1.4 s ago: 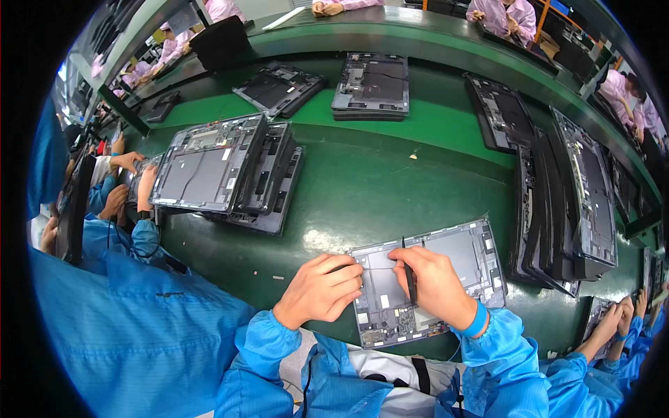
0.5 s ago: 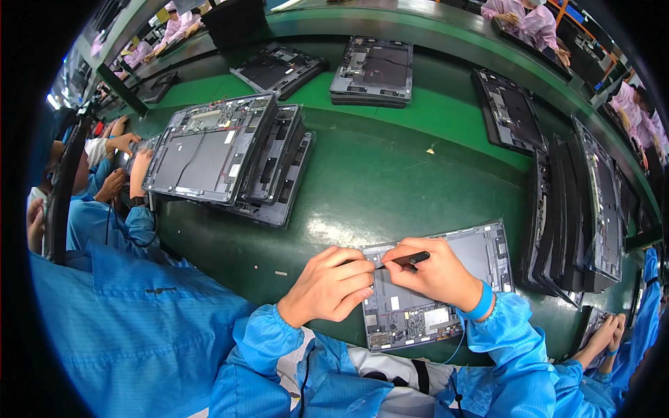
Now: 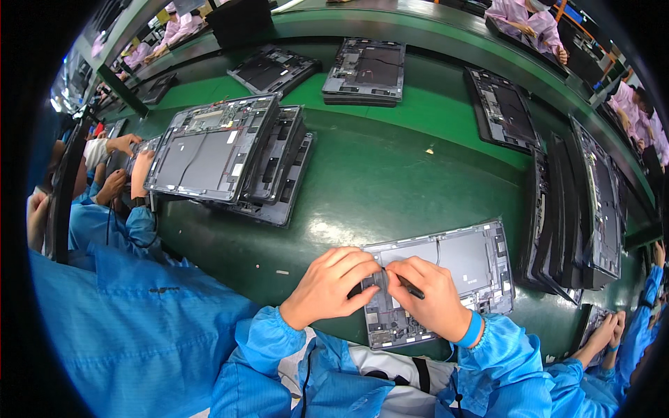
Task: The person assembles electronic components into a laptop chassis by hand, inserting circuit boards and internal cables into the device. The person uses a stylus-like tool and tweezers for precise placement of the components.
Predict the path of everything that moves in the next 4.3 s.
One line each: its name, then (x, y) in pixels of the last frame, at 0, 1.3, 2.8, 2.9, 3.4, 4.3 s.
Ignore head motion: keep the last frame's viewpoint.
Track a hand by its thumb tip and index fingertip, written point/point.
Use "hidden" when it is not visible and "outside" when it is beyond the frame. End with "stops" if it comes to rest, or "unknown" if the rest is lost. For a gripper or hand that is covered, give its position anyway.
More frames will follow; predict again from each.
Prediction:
black tweezers: (407, 285) (436, 304) (423, 318) (425, 313) (447, 312) (443, 316)
gray laptop chassis: (437, 282) (436, 286) (435, 285) (436, 285) (435, 283) (416, 90)
left hand: (372, 290)/(374, 274) (377, 319)/(387, 295) (372, 331)/(386, 309) (372, 336)/(385, 313) (373, 333)/(386, 312) (389, 290)/(396, 265)
right hand: (390, 280)/(390, 270) (408, 306)/(407, 298) (401, 316)/(404, 313) (403, 315)/(404, 311) (423, 307)/(422, 304) (425, 307)/(429, 305)

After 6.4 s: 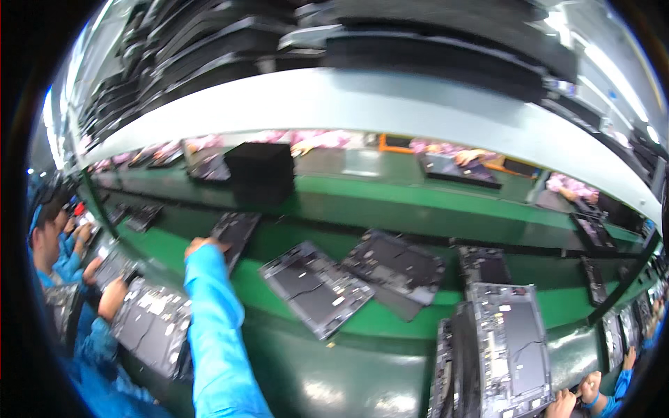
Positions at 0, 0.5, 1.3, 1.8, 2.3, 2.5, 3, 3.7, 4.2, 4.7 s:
gray laptop chassis: (232, 238) (210, 236) outside outside outside outside outside stops
left hand: (230, 247)/(201, 247) (203, 226)/(194, 223) outside outside outside outside outside outside outside outside
right hand: (524, 407)/(523, 405) (476, 408)/(477, 407) outside outside outside outside outside outside outside outside

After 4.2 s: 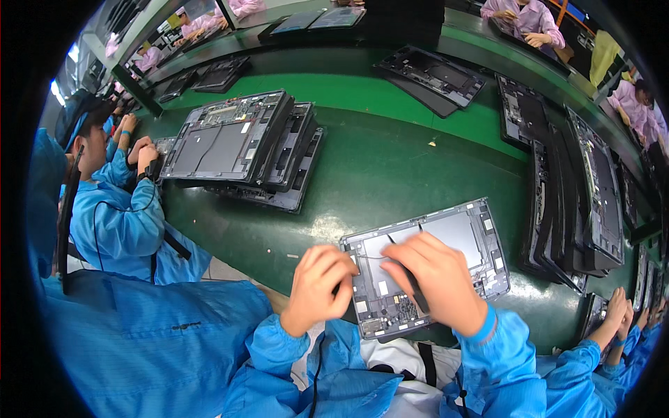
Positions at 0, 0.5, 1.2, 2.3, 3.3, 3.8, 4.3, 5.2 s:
black tweezers: (413, 282) (398, 267) (399, 274) (399, 253) (376, 285) (378, 299) (373, 282) (406, 233)
right hand: (394, 265)/(391, 253) (389, 261)/(376, 247) (395, 266)/(380, 254) (377, 262)/(373, 256) (386, 266)/(382, 259) (396, 275)/(389, 264) (392, 268)/(388, 257) (372, 251)/(373, 245)

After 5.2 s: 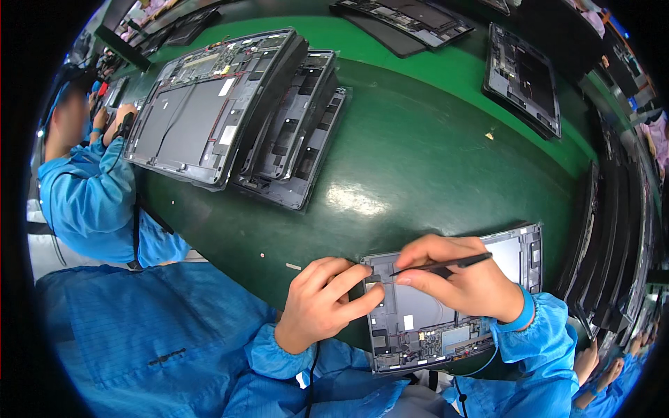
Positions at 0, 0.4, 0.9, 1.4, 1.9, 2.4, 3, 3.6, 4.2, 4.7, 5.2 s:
black tweezers: (450, 263) (441, 291) (436, 332) (438, 352) (451, 326) (449, 320) (443, 340) (445, 349) (471, 354) (460, 349) (510, 342)
gray laptop chassis: (452, 297) (454, 298) (451, 300) (450, 301) (452, 300) (453, 297) (453, 297) (453, 295) (452, 293) (464, 295) (481, 195)
left hand: (350, 295)/(380, 288) (349, 294)/(381, 287) (380, 321)/(389, 295) (387, 320)/(397, 288) (388, 339)/(400, 308) (390, 341)/(400, 311) (389, 341)/(398, 312) (387, 352)/(397, 330) (378, 345)/(392, 329) (402, 319)/(410, 285) (449, 181)/(431, 183)
right hand: (402, 281)/(402, 271) (401, 297)/(398, 285) (406, 304)/(404, 292) (413, 319)/(411, 314) (421, 314)/(424, 309) (410, 328)/(414, 323) (409, 331)/(409, 325) (417, 334)/(415, 330) (440, 334)/(443, 330) (441, 327)/(443, 326) (496, 312)/(502, 314)

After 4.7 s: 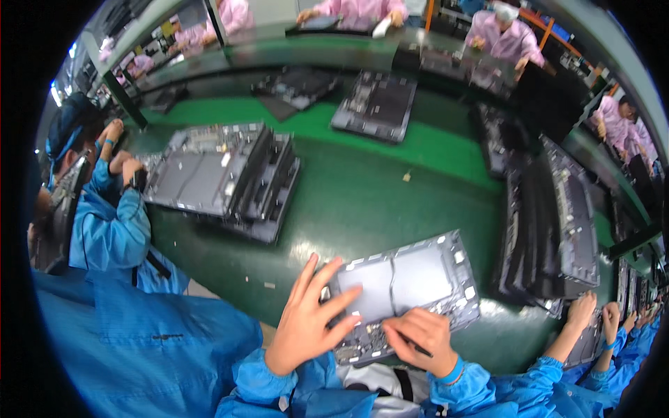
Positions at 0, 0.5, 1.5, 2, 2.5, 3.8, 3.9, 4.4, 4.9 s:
black tweezers: (413, 344) (459, 332) (437, 327) (426, 324) hidden (427, 349) (427, 349) (419, 351) (418, 351)
gray laptop chassis: (402, 296) (408, 222) (400, 119) stops
gray laptop chassis: (297, 86) (297, 86) (274, 105) (297, 52) (405, 279) (393, 274) (393, 274) (398, 270) (400, 271)
left hand: (356, 322)/(357, 293) (377, 214)/(371, 221) (283, 115)/(261, 116) (276, 73)/(284, 73) (408, 371)/(411, 361) (380, 325)/(380, 319) stops
right hand: (393, 328)/(392, 324) (435, 307)/(439, 306) (419, 311)/(423, 307) (412, 312)/(415, 306) (426, 319)/(440, 308) (399, 329)/(395, 317) stops

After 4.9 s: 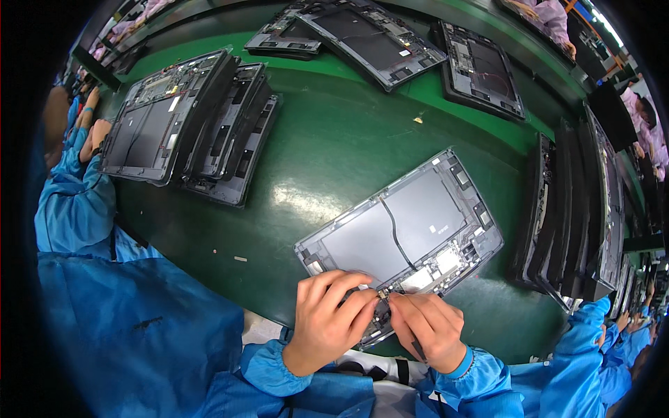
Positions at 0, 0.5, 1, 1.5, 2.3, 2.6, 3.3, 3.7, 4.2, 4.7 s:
black tweezers: (416, 346) (422, 322) (382, 306) (358, 282) (381, 263) (384, 265) (369, 230) (365, 235) (362, 237) (389, 285)
left hand: (370, 303)/(371, 295) (359, 281)/(365, 268) (321, 291)/(313, 275) (314, 291)/(322, 276) (310, 291)/(323, 279) (312, 282)/(321, 271) (312, 278)/(322, 269) (310, 277)/(322, 267) (309, 280)/(319, 271) (316, 274)/(326, 265)
right hand: (392, 309)/(393, 298) (401, 301)/(402, 289) (361, 293)/(361, 277) (356, 289)/(342, 267) (369, 256)/(361, 243) (378, 257)/(367, 245) (341, 248)/(336, 239) (342, 253)/(334, 243) (344, 249)/(346, 246) (363, 284)/(362, 277)

